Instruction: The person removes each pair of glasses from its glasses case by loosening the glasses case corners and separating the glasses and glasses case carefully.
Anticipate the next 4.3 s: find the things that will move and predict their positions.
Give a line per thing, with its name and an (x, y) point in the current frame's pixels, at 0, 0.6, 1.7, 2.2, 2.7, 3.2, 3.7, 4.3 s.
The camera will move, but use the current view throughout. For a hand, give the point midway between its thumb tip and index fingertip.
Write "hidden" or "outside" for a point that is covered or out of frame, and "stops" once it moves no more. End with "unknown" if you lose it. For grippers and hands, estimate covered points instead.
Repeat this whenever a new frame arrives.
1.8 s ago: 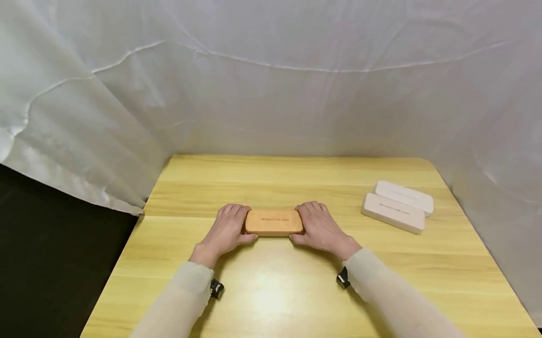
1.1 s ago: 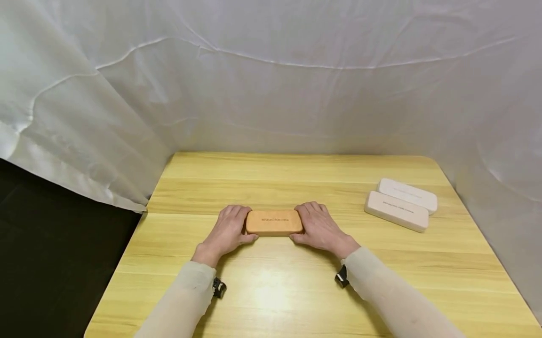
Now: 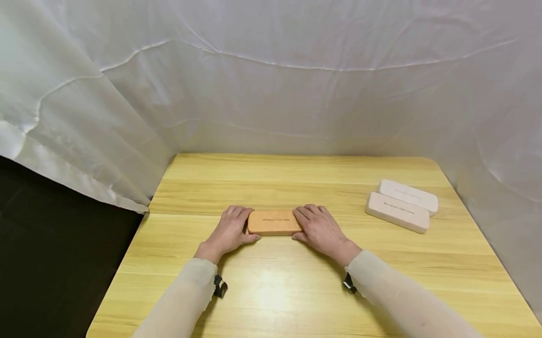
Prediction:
right hand: (294, 223) (294, 223) (295, 224) (294, 222) (295, 218) (297, 208) (297, 201) (303, 207)

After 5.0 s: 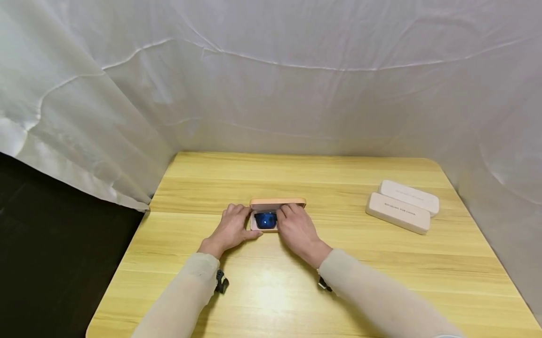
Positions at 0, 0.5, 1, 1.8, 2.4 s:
blue-lens sunglasses: (275, 220) (274, 220) (273, 219) (279, 219) (325, 224)
right hand: (283, 216) (284, 218) (282, 218) (288, 218) (333, 224)

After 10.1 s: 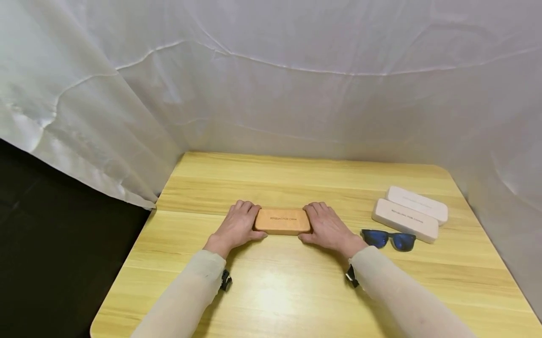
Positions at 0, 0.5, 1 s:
orange glasses case: (282, 221) (278, 216) (269, 192)
left hand: (265, 221) (261, 216) (252, 191)
right hand: (303, 222) (298, 216) (289, 193)

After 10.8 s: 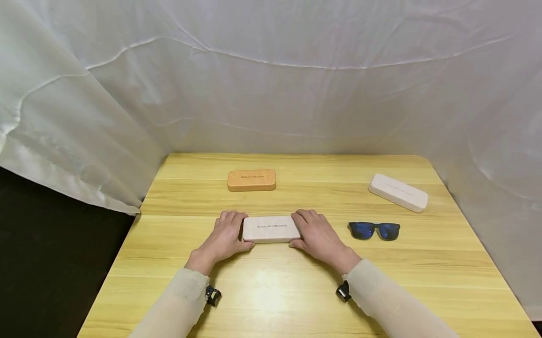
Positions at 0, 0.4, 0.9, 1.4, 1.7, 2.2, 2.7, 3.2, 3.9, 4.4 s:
right hand: (292, 229) (292, 229) (291, 229) (291, 229) (291, 229) (292, 228) (292, 228) (292, 227) (293, 209) (296, 206)

